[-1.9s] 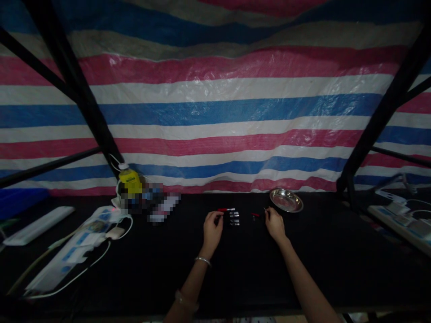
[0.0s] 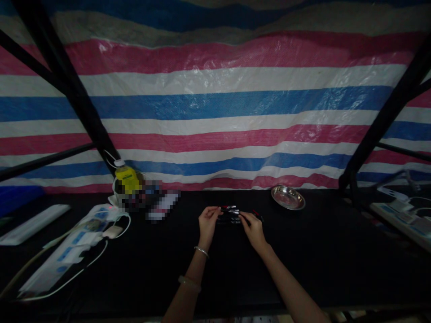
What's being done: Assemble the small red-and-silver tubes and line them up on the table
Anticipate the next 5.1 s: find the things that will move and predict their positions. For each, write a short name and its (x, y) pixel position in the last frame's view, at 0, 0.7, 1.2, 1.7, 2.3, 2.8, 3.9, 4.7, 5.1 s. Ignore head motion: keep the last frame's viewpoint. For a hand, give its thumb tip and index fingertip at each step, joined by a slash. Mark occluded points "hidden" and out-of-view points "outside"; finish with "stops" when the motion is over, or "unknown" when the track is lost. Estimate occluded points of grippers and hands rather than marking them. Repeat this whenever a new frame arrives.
black-and-silver pen tube: (229, 214) (228, 212) (229, 210) (229, 212) (232, 209) (253, 205) (231, 208) (228, 211) (227, 211)
left hand: (220, 208)/(218, 209) (221, 212)/(220, 211) (223, 212)/(223, 211) (222, 211)/(222, 213) (219, 207)/(218, 213) (219, 207)/(218, 211) (226, 211)/(228, 213) (222, 210)/(221, 208) (221, 210)/(220, 210)
right hand: (241, 217)/(237, 213) (231, 212)/(231, 197) (233, 214)/(234, 203) (237, 213)/(237, 207) (242, 209)/(243, 203) (263, 204)/(266, 200) (237, 202)/(238, 199) (238, 211)/(239, 210) (237, 212)/(237, 211)

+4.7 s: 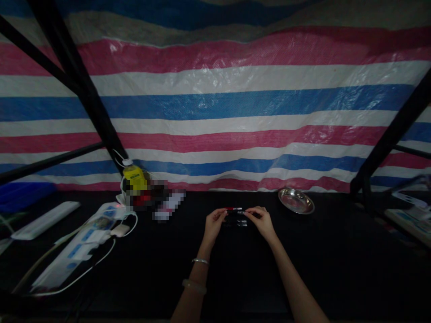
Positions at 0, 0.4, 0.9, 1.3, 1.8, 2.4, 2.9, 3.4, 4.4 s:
left hand: (228, 212)/(227, 210) (227, 212)/(227, 211) (224, 210)/(222, 210) (222, 210)/(221, 210) (222, 210)/(222, 212) (223, 213)/(224, 213) (224, 213)/(225, 213) (224, 214)/(224, 213) (233, 219)/(235, 215)
right hand: (245, 213)/(246, 212) (244, 214)/(244, 213) (244, 213)/(245, 212) (245, 214)/(245, 212) (246, 214)/(245, 215) (264, 223)/(267, 216) (266, 223)/(262, 220) (263, 220)/(261, 219) (261, 222)/(256, 219)

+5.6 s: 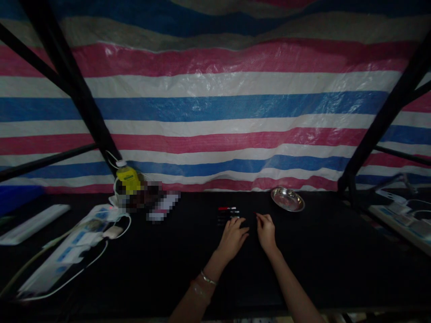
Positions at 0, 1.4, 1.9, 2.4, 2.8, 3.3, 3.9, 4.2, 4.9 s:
thin pen refill with black tip: (257, 218) (249, 223) (243, 218) (240, 216) (238, 215) (240, 212) stops
left hand: (247, 235)/(252, 230) (241, 225)/(245, 220) (240, 223)/(245, 219) (238, 222)/(242, 218) (237, 221)/(240, 218) (234, 217)/(232, 211) (223, 216)/(219, 209) (225, 216)/(222, 209) (224, 216)/(223, 208)
right hand: (259, 218)/(254, 213) (251, 224)/(248, 225) (245, 218)/(245, 211) (243, 213)/(244, 213) (241, 216)/(239, 215) (247, 210)/(247, 208) (244, 208)/(244, 207) (242, 209)/(242, 208) (245, 208)/(245, 206)

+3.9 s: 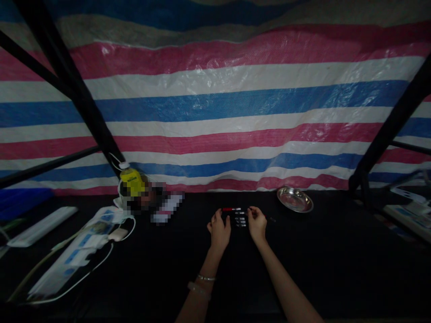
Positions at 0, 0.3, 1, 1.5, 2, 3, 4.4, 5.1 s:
right hand: (249, 208)/(249, 208) (247, 209)/(247, 209) (250, 208)/(250, 207) (249, 207)/(250, 203) (250, 209)/(250, 203) (244, 218)/(243, 211) (245, 213)/(243, 211) (260, 216)/(259, 211)

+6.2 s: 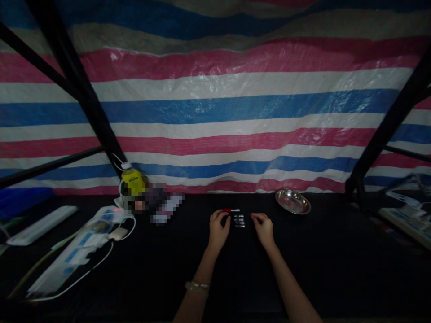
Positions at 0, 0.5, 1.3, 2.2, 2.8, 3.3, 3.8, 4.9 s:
thin pen refill with red tip: (255, 215) (267, 215) (252, 213) (246, 214) (241, 214) (240, 214) (246, 211) (239, 211)
left hand: (228, 217)/(229, 215) (253, 227)/(260, 222) (250, 214)/(258, 213) (243, 217)/(249, 216) (240, 216)/(242, 212) (239, 216)/(242, 208) (223, 215)/(221, 207) (223, 207)/(221, 204)
right hand: (253, 216)/(250, 215) (272, 210)/(270, 208) (252, 212)/(251, 209) (248, 215)/(249, 212) (243, 217)/(243, 213) (242, 218)/(240, 214) (247, 211)/(246, 212) (242, 214)/(238, 212)

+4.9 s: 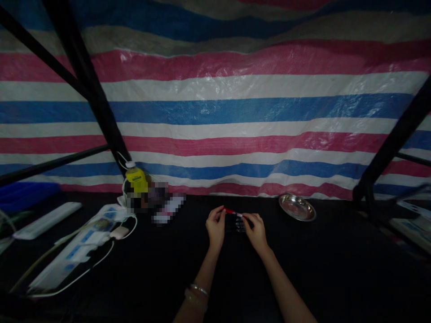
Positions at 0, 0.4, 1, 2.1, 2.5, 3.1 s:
left hand: (225, 210)/(223, 207) (223, 210)/(222, 206) (224, 210)/(223, 207) (232, 212)/(231, 212) (226, 210)/(224, 208) (224, 218)/(223, 211)
right hand: (244, 218)/(240, 215) (243, 219)/(240, 215) (244, 218)/(241, 214) (249, 217)/(249, 212) (245, 214)/(245, 213) (244, 214)/(244, 214)

